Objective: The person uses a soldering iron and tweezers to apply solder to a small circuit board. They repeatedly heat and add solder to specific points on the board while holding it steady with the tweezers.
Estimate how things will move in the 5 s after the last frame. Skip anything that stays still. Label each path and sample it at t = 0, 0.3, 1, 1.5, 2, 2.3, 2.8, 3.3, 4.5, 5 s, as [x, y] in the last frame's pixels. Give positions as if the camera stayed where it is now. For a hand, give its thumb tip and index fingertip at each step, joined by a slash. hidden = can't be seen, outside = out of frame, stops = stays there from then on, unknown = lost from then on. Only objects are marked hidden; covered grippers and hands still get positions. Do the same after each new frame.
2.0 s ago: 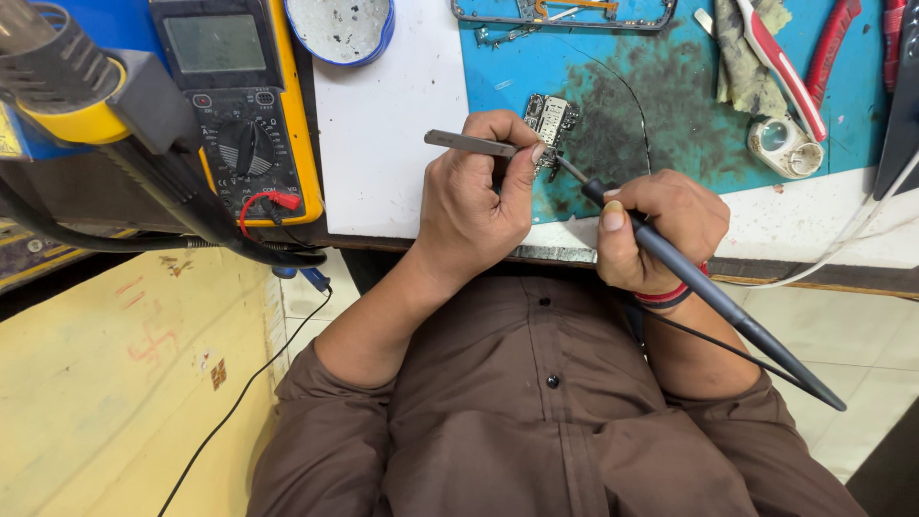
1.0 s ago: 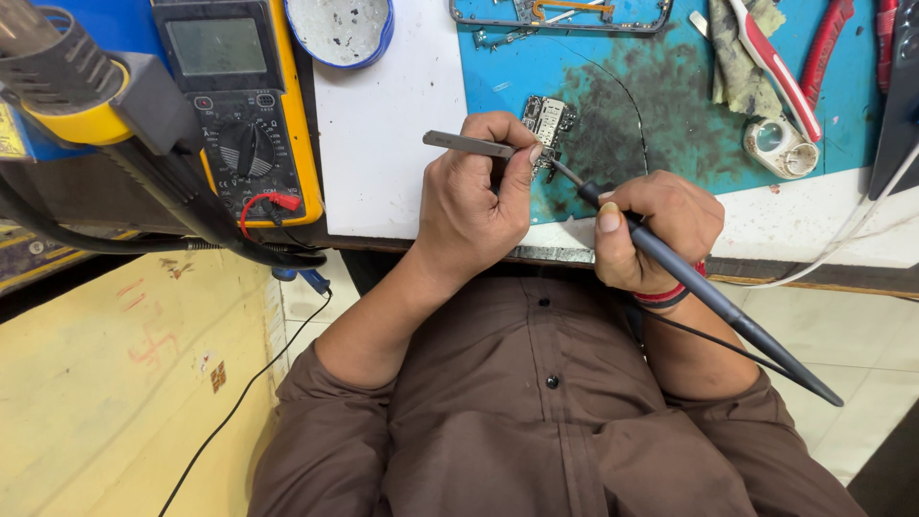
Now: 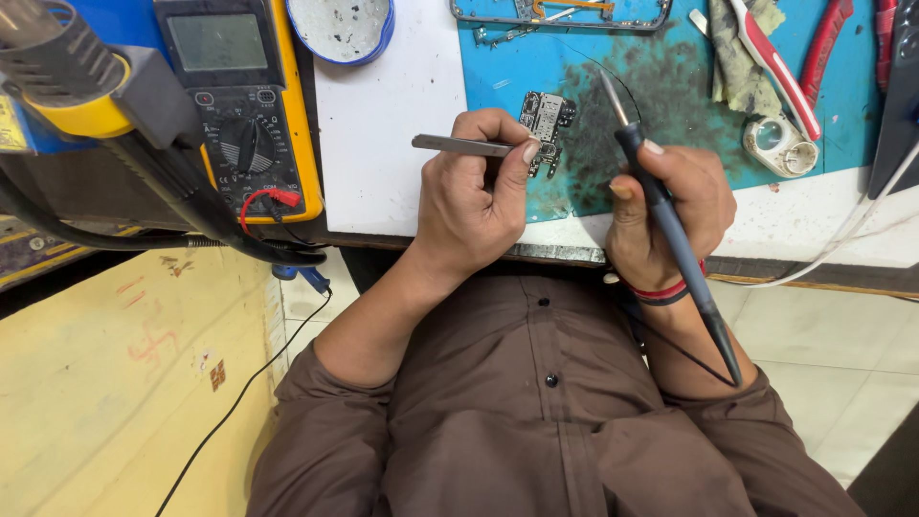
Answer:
soldering iron: [666, 215] [676, 258] [674, 260] [675, 260] [672, 260] [669, 260] [668, 261] [673, 260] [672, 258] [679, 254]
right hand: [611, 185]/[650, 157] [611, 199]/[623, 195] [603, 196]/[616, 196] [606, 196]/[618, 195] [605, 199]/[617, 196] [602, 200]/[614, 196] [603, 199]/[614, 197] [607, 194]/[618, 195] stops

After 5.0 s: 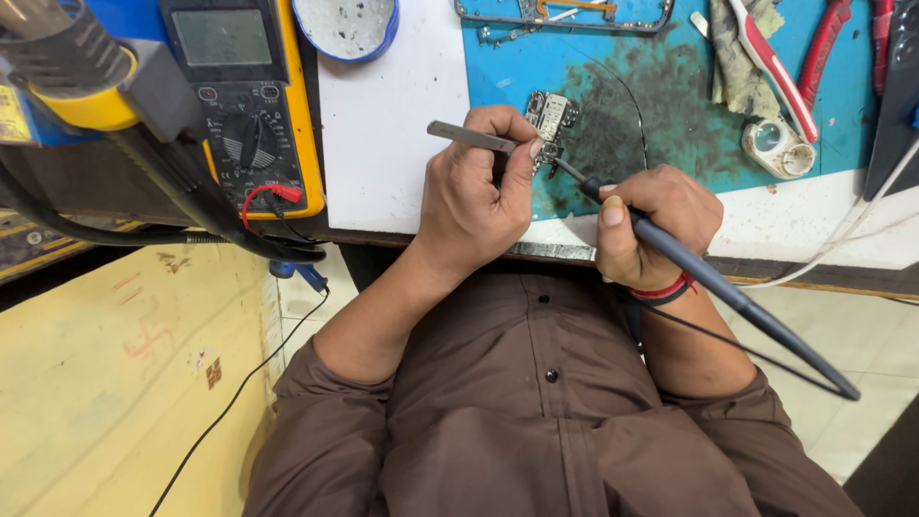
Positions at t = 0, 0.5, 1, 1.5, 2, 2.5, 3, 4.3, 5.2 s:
soldering iron: [678, 254] [627, 198] [588, 154] [600, 165] [635, 168] [662, 242] [657, 250] [647, 250] [647, 251]
metal tweezers: [477, 138] [452, 145] [321, 89] [316, 37] [288, 73] [430, 169] [443, 175] [454, 171] [456, 174]
left hand: [534, 141]/[524, 138] [520, 136]/[508, 132] [371, 52]/[355, 17] outside [353, 26]/outside [494, 151]/[489, 140] [500, 152]/[496, 144] [507, 152]/[500, 141] [510, 154]/[503, 144]
right hand: [608, 195]/[621, 198] [594, 143]/[602, 113] [525, 149]/[589, 90] [536, 150]/[600, 94] [608, 137]/[663, 96] [609, 189]/[616, 185] [591, 191]/[601, 194] [581, 188]/[591, 191] [583, 187]/[594, 192]

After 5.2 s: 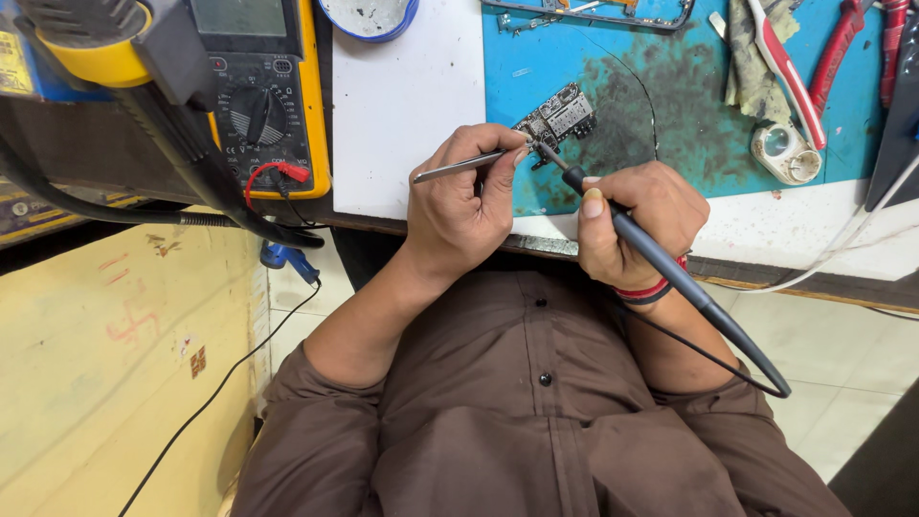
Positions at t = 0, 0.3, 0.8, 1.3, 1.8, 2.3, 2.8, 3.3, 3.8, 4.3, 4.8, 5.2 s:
right hand: [591, 185]/[601, 191] [592, 192]/[602, 194] [595, 203]/[608, 194] [586, 197]/[599, 195] [585, 200]/[594, 197] [584, 198]/[594, 198] [589, 194]/[599, 194] stops

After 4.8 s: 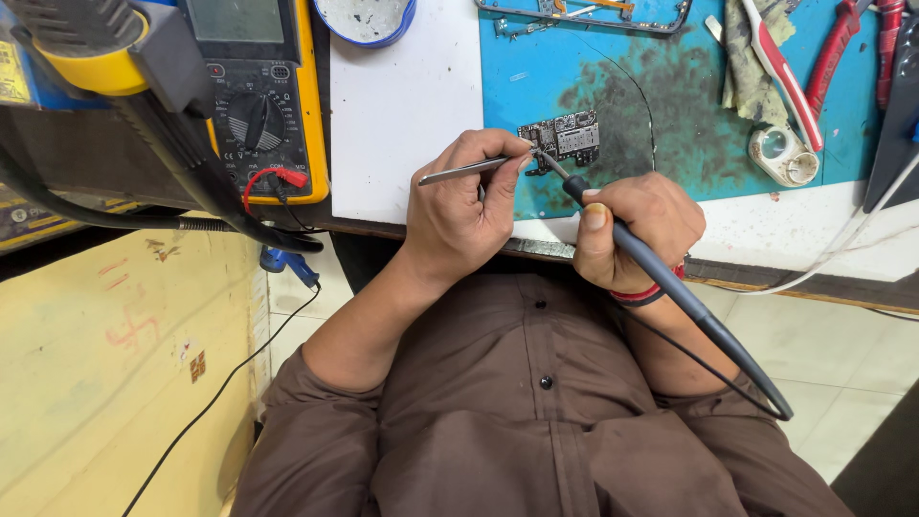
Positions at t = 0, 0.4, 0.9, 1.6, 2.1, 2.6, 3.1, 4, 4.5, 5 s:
soldering iron: [653, 264] [653, 266] [652, 265] [653, 263] [651, 264] [653, 266] [649, 267] [602, 194] [663, 257] [657, 259]
small circuit board: [557, 139] [557, 139] [557, 139] [557, 139] [557, 139] [557, 139] [557, 139] [552, 159] [548, 168] [548, 168]
right hand: [590, 196]/[599, 197] [590, 196]/[600, 199] [586, 198]/[596, 198] [591, 197]/[598, 198] [587, 194]/[598, 198] [587, 196]/[597, 199] [587, 197]/[598, 201] [580, 155]/[593, 124] [598, 190]/[607, 178] [589, 195]/[597, 196]

